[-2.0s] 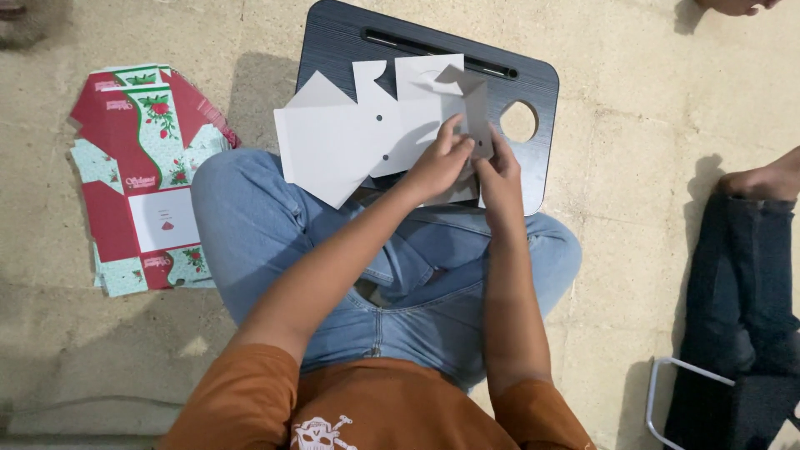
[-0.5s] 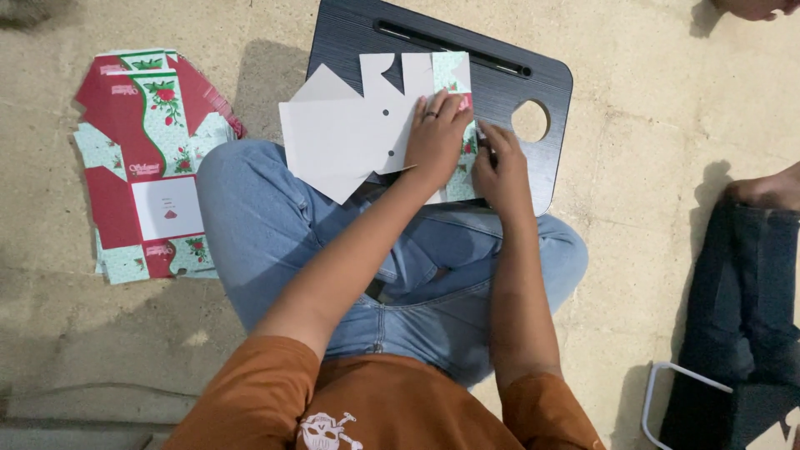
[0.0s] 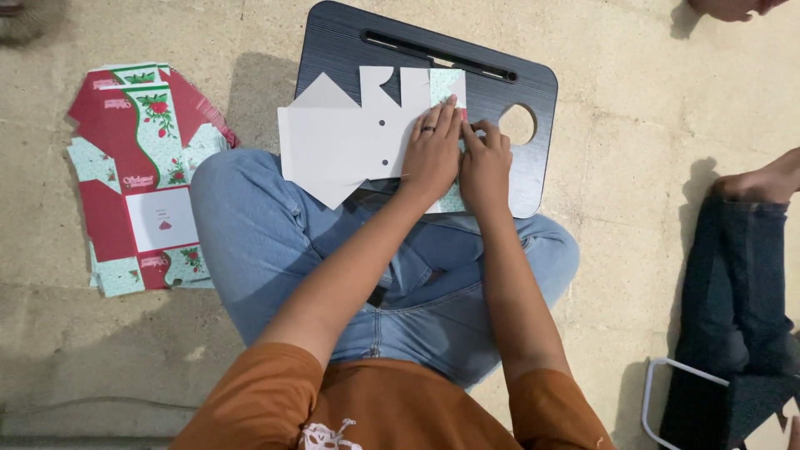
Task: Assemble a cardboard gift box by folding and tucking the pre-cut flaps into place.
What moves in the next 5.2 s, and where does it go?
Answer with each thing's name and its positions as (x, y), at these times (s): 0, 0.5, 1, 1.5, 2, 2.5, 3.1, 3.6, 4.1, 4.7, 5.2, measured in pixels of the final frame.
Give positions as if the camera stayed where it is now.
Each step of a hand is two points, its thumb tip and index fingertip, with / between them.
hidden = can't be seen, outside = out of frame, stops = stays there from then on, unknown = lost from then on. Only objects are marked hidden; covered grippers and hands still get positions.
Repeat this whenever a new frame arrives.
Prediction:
white and red die-cut gift box blank: (380, 140) (380, 139) (384, 141) (384, 140) (387, 139) (385, 141) (383, 142) (385, 140) (389, 141) (412, 169) (430, 194)
left hand: (454, 144)/(459, 110) (453, 144)/(457, 108) (456, 148)/(462, 117) (456, 151)/(463, 114) (458, 149)/(466, 115) (455, 151)/(463, 116) (454, 149)/(462, 116) (454, 150)/(462, 116) (461, 149)/(463, 113) (401, 104)/(383, 76) (389, 175)/(381, 153)
right hand: (471, 151)/(461, 124) (464, 146)/(463, 108) (477, 173)/(467, 142) (470, 153)/(470, 116) (479, 194)/(470, 159) (471, 192)/(468, 165) (469, 137)/(466, 108) (475, 188)/(469, 157) (451, 193)/(473, 160) (491, 151)/(487, 139) (503, 129)/(513, 112)

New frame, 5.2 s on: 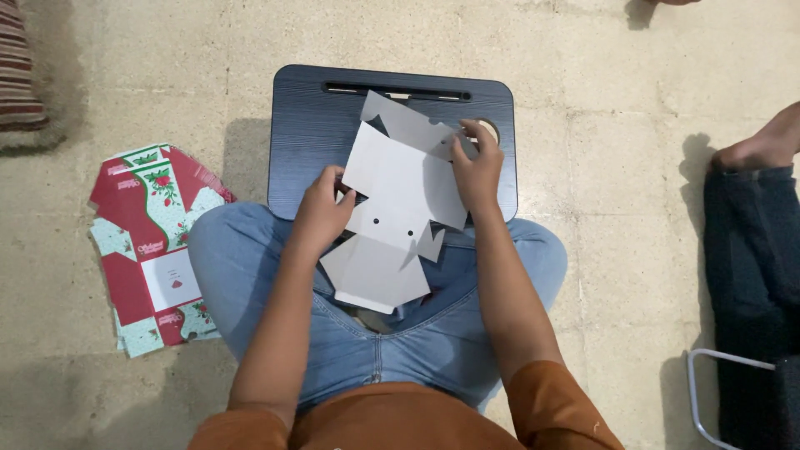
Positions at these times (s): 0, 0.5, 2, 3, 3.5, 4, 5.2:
white and red die-cut gift box blank: (398, 206) (386, 224) (381, 128) (386, 133) (382, 136) (382, 134) (391, 130)
left hand: (353, 194)/(346, 176) (402, 155)/(406, 128) (417, 188)/(430, 174) (406, 163)/(407, 159) (407, 166)/(420, 150) (405, 171)/(420, 164) (412, 187)/(414, 174)
right hand: (456, 136)/(462, 119) (423, 155)/(430, 116) (439, 180)/(463, 162) (467, 179)/(462, 183) (441, 175)/(450, 175) (431, 171)/(432, 159) (438, 195)/(438, 186)

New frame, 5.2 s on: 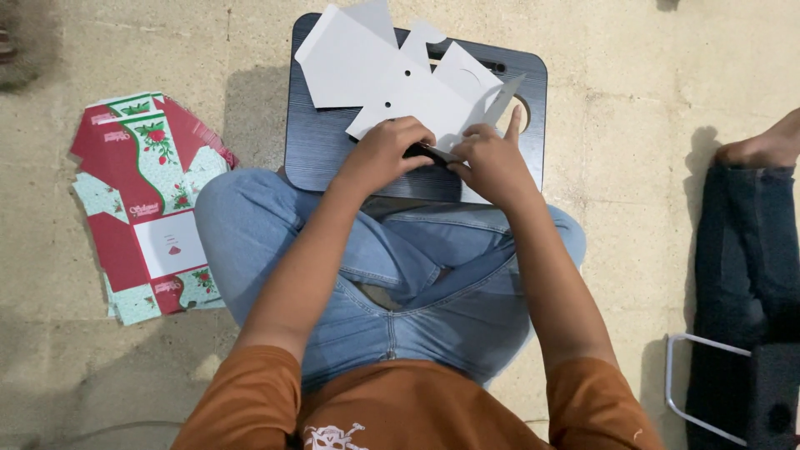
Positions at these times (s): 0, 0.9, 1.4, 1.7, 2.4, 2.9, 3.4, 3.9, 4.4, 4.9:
white and red die-cut gift box blank: (410, 93) (411, 89) (413, 90) (406, 94) (417, 103) (420, 107) (434, 114) (433, 109) (459, 133) (472, 151)
left hand: (431, 158)/(434, 144) (419, 149)/(419, 145) (400, 134)/(397, 151) (425, 141)/(423, 138) (434, 185)/(433, 181) (433, 200)/(432, 190) (455, 179)/(437, 165) (419, 153)/(427, 150) (436, 161)/(432, 154) (404, 157)/(405, 137)
right hand: (452, 169)/(453, 159) (422, 181)/(434, 126) (479, 145)/(485, 125) (461, 166)/(460, 162) (470, 158)/(453, 143) (464, 170)/(445, 158) (450, 169)/(443, 138) (441, 162)/(460, 122) (438, 166)/(436, 149) (440, 156)/(442, 147)

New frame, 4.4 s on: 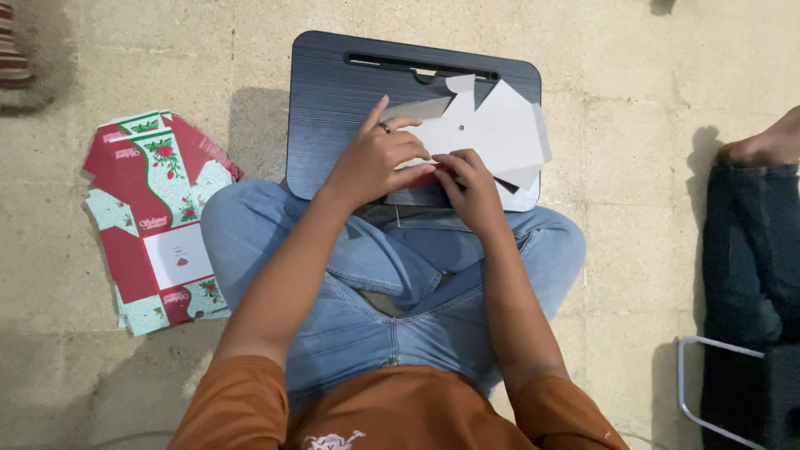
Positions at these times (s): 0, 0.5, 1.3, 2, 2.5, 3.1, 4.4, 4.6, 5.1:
white and red die-cut gift box blank: (452, 140) (466, 158) (466, 151) (462, 135) (461, 138) (451, 141) stops
left hand: (430, 168)/(426, 162) (399, 166)/(399, 146) (391, 166)/(404, 158) (416, 216)/(416, 166) (408, 223)/(407, 171) (399, 217)/(391, 166) stops
right hand: (434, 173)/(431, 156) (435, 163)/(437, 154) (403, 187)/(398, 167) (411, 182)/(408, 155) (429, 189)/(412, 165) (403, 182)/(398, 165) (440, 180)/(433, 169) (432, 184)/(427, 171) (427, 179)/(420, 170)

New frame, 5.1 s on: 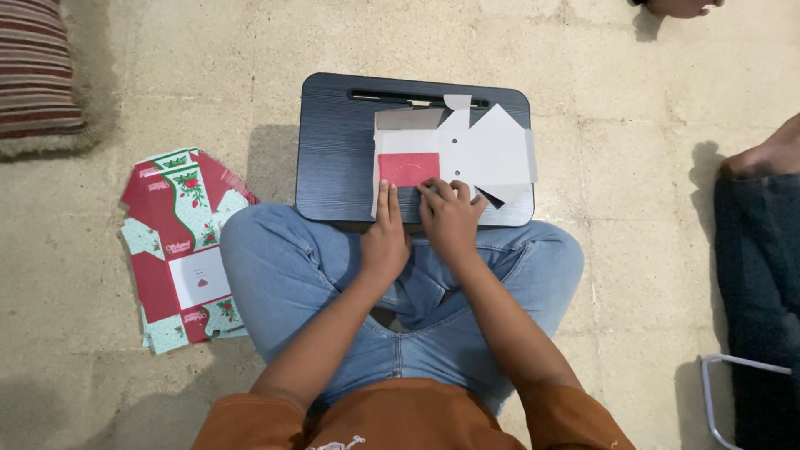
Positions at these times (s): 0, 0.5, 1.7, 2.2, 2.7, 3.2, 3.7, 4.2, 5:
white and red die-cut gift box blank: (449, 157) (449, 156) (438, 166) (424, 168) (430, 161) stops
left hand: (400, 238)/(393, 188) (401, 238)/(393, 188) (394, 233)/(377, 190) (431, 210)/(430, 198) (431, 199)/(434, 190) (428, 200)/(432, 187) (429, 201)/(431, 188) (424, 206)/(431, 190) (429, 230)/(434, 190)
right hand: (426, 198)/(419, 189) (416, 200)/(411, 189) (460, 235)/(447, 200) (444, 191)/(450, 186) (447, 208)/(435, 191) (459, 209)/(443, 187) (449, 210)/(435, 189) (446, 212)/(431, 191) (473, 210)/(456, 189)

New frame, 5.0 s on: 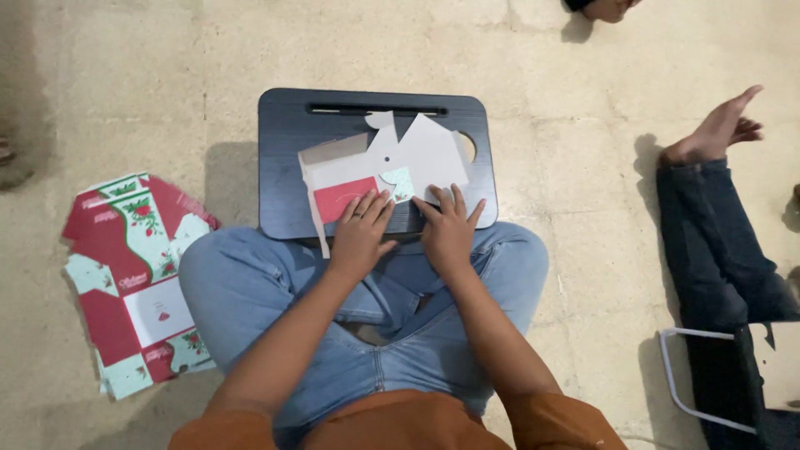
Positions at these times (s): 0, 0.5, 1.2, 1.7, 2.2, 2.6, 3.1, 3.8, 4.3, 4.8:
white and red die-cut gift box blank: (384, 171) (396, 167) (380, 168) (359, 167) (356, 160) (359, 158) (359, 158) (353, 159) (354, 160) (356, 167)
left hand: (392, 243)/(393, 203) (387, 228)/(404, 197) (373, 232)/(387, 198) (386, 215)/(361, 180) (387, 192)/(396, 169) (392, 192)/(397, 175) (392, 195)/(398, 179) (388, 192)/(390, 182) (386, 191)/(387, 185) (391, 194)/(387, 183)
right hand: (433, 221)/(415, 200) (430, 217)/(417, 197) (415, 212)/(406, 194) (421, 192)/(416, 179) (410, 178)/(433, 147) (412, 189)/(403, 172) (430, 202)/(408, 179) (401, 203)/(388, 181) (444, 198)/(432, 177) (441, 164)/(441, 146)

